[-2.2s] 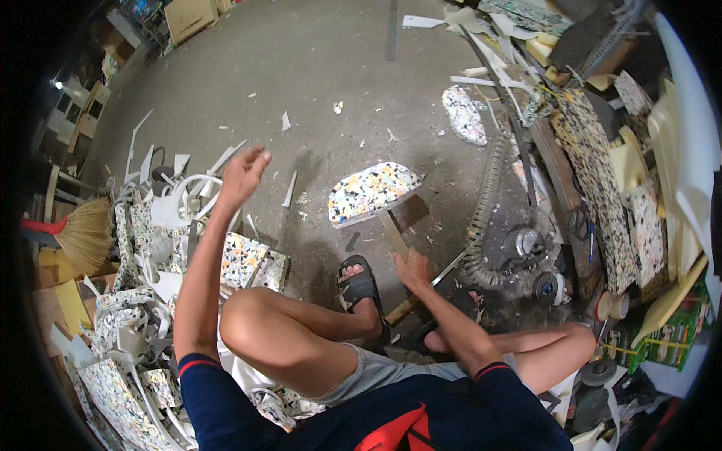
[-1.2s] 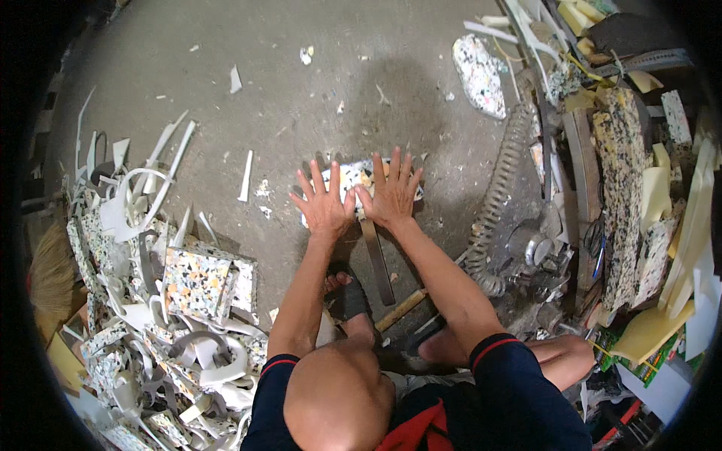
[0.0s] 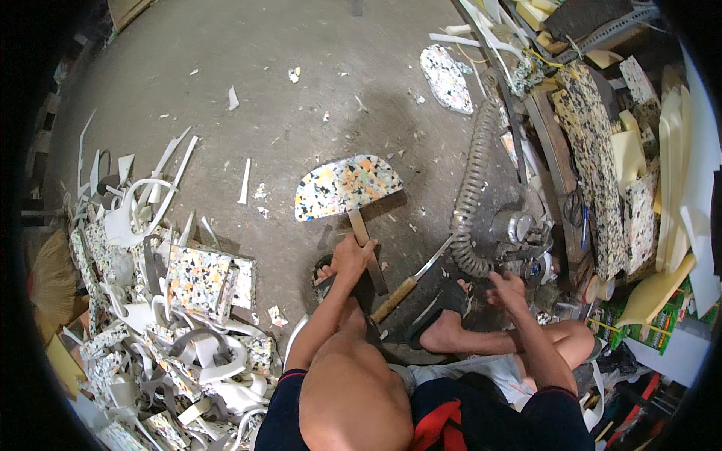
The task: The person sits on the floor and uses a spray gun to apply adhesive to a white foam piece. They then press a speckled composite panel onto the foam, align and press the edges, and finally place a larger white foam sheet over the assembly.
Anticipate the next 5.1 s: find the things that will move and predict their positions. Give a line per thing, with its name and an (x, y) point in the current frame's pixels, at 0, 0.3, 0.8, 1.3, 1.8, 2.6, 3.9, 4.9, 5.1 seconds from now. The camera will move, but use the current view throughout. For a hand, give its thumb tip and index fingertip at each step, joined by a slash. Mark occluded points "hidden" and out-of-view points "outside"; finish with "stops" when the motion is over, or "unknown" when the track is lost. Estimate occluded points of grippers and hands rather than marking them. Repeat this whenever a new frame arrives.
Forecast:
speckled foam pad with flat metal bar: (347, 189) (343, 184) (266, 120) (249, 102) (255, 105) (277, 103) (247, 112) (257, 124) (266, 126)
metal spray gun with coiled hose: (517, 233) (516, 230) (492, 180) (356, 114) (345, 115) (270, 166) (325, 172) (369, 145) (370, 139)
left hand: (372, 243)/(355, 243) (360, 228)/(361, 236) (299, 169)/(303, 175) (286, 149)/(290, 157) (290, 152)/(294, 161) (308, 164)/(306, 162) (280, 160)/(284, 168) (288, 171)/(290, 178) (295, 175)/(296, 182)
right hand: (487, 272)/(496, 272) (518, 240)/(522, 250) (512, 197)/(507, 205) (375, 89)/(366, 119) (367, 86)/(363, 117) (291, 172)/(310, 160) (352, 161)/(351, 178) (407, 133)/(387, 150) (400, 122)/(391, 145)

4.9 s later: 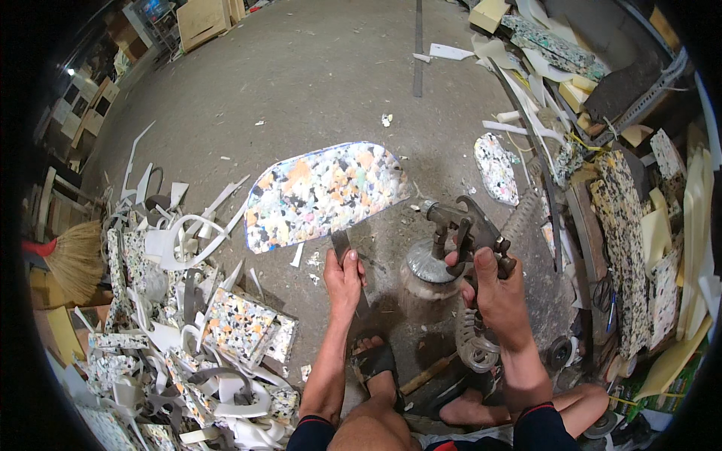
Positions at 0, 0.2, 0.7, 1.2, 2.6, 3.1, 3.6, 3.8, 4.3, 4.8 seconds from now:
speckled foam pad with flat metal bar: (326, 197) (334, 200) (345, 201) (348, 197) (322, 224) (342, 239) (343, 249) (364, 244) (479, 281) (461, 405)
metal spray gun with coiled hose: (446, 257) (445, 249) (382, 267) (388, 297) (558, 295) stops
speckled half-oval foam piece: (496, 169) (496, 169) (496, 169) (496, 169) (496, 169) (496, 169) (509, 155) (521, 178) (608, 287) (534, 407)
left hand: (352, 250)/(352, 256) (358, 254)/(357, 260) (365, 257)/(363, 261) (369, 260)/(366, 260) (330, 282)/(327, 284) (343, 291)/(339, 288) (336, 303)/(334, 301) (348, 300)/(350, 296) (400, 349)/(393, 354) outside
right hand: (476, 247)/(454, 255) (469, 235)/(456, 249) (413, 269)/(410, 263) (424, 300)/(417, 289) (550, 309)/(565, 308) (498, 230)/(517, 209) (516, 181)/(523, 174) (555, 194)/(554, 184) (614, 332)/(609, 286) (573, 418)/(573, 372)

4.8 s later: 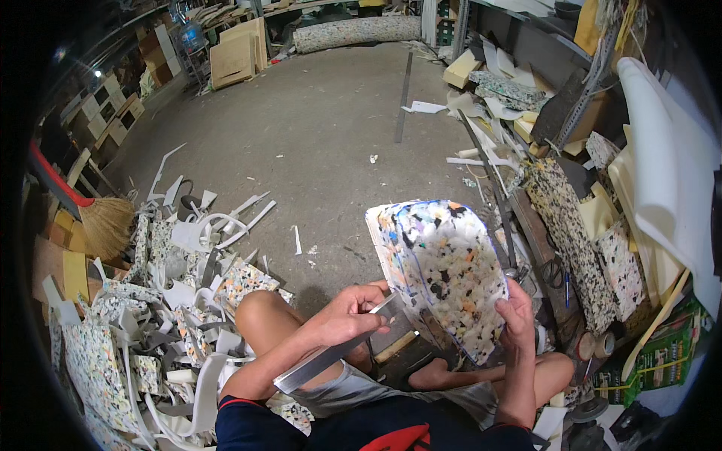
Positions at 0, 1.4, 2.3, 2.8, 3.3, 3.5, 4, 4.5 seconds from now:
speckled foam pad with flat metal bar: (395, 265) (382, 258) (392, 269) (389, 274) (388, 262) (383, 263) (381, 254) (383, 256)
speckled half-oval foam piece: (449, 274) (437, 268) (426, 250) (420, 242) (417, 239) (415, 242) (417, 240) (425, 242)
left hand: (383, 323)/(387, 321) (383, 309)/(379, 312) (367, 284)/(382, 283) (372, 290)/(387, 284) (381, 296)/(383, 292) (383, 298)/(378, 269) (392, 304)/(382, 251) (391, 311)/(386, 249)
right hand: (499, 302)/(491, 274) (478, 288)/(475, 268) (460, 261)/(461, 248) (440, 301)/(434, 273) (434, 302)/(429, 274) (429, 309)/(435, 260) (390, 307)/(412, 227) (393, 323)/(410, 244)

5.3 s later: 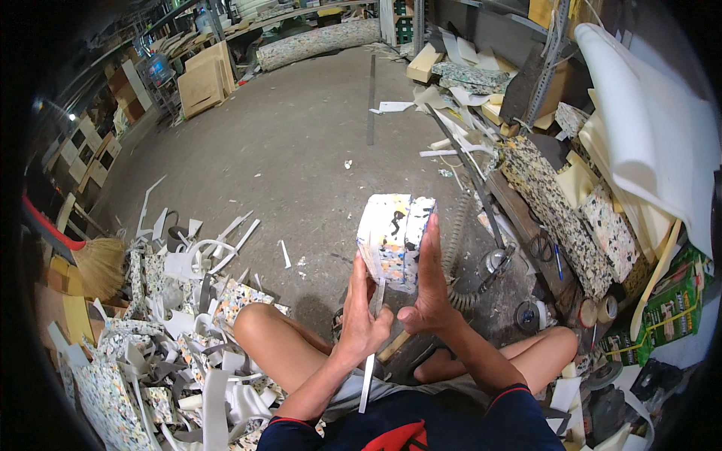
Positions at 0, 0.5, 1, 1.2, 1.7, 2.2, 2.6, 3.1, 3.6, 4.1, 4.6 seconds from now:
speckled foam pad with flat metal bar: (384, 242) (408, 254) (389, 265) (380, 273) (376, 269) (375, 267) (379, 265) (390, 273) (380, 277) (376, 277) (383, 281)
speckled half-oval foam piece: (419, 242) (454, 263) (429, 269) (421, 274) (408, 268) (403, 265) (410, 261) (421, 264) (413, 272) (408, 273) (411, 282)
left hand: (390, 308)/(356, 252) (389, 298)/(374, 264) (351, 242)/(380, 231) (356, 248)/(383, 238) (356, 256)/(376, 235) (356, 258)/(373, 234) (365, 280)/(361, 236) (372, 293)/(364, 244) (382, 296)/(363, 250) (379, 298)/(362, 254) (377, 280)/(373, 256)
right hand: (398, 320)/(425, 232) (472, 237)/(443, 216) (454, 271)/(452, 210) (429, 263)/(444, 220) (424, 280)/(420, 240) (416, 286)/(417, 239) (436, 297)/(423, 242) (427, 274)/(431, 224) (420, 290)/(428, 239) (417, 302)/(424, 245) (437, 295)/(423, 247)

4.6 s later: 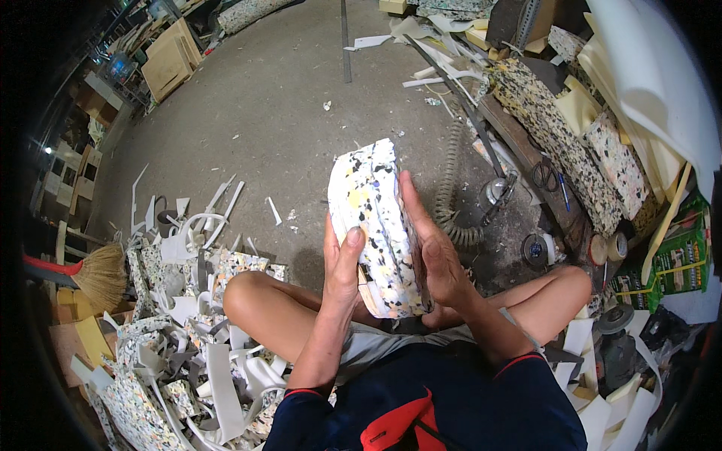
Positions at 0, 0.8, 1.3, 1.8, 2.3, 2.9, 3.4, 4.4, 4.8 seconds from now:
speckled foam pad with flat metal bar: (365, 228) (360, 226) (362, 228) (366, 232) (363, 225) (352, 209) (364, 212) (374, 218) (371, 218)
speckled half-oval foam piece: (399, 225) (393, 220) (396, 224) (392, 228) (393, 217) (382, 202) (398, 200) (411, 205) (399, 201)
left hand: (358, 228)/(355, 199) (357, 226)/(349, 193) (356, 222)/(351, 194) (360, 208)/(354, 185) (344, 181)/(358, 173) (353, 210)/(330, 176) (381, 242)/(335, 185) (392, 265)/(344, 201) (389, 261)/(351, 203)
right hand: (431, 241)/(409, 182) (403, 233)/(413, 233) (424, 209)/(406, 192) (400, 238)/(401, 172) unknown

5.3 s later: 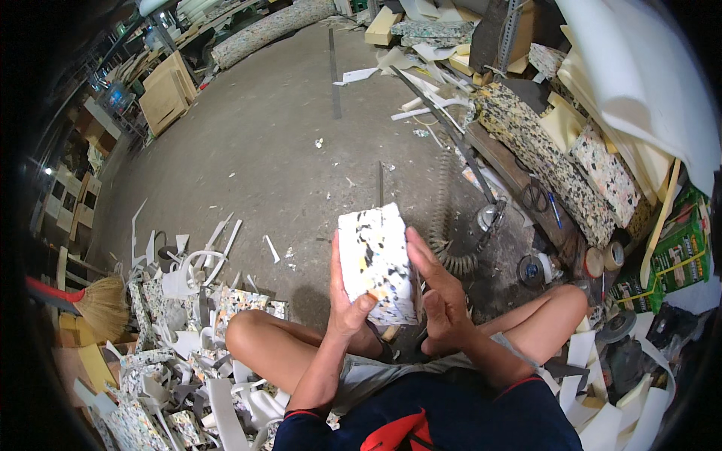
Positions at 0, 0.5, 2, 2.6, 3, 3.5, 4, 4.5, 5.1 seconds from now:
speckled foam pad with flat metal bar: (367, 264) (372, 271) (366, 254) (361, 248) stops
speckled half-oval foam piece: (399, 259) (403, 267) (365, 238) stops
left hand: (373, 301)/(340, 232) (390, 318)/(344, 249) (291, 287)/(290, 284) (359, 219)/(354, 217) (358, 218)/(351, 215) (352, 213)/(340, 208) (340, 221)/(326, 216) (339, 217)/(324, 212) (394, 285)/(384, 256)
right hand: (434, 297)/(410, 239) (414, 318)/(413, 240) (378, 299)/(388, 300) (374, 214)/(386, 217) (370, 216)/(378, 212) (364, 214)/(368, 196) (361, 212)/(367, 195) (356, 216)/(363, 198) (403, 274)/(392, 250)

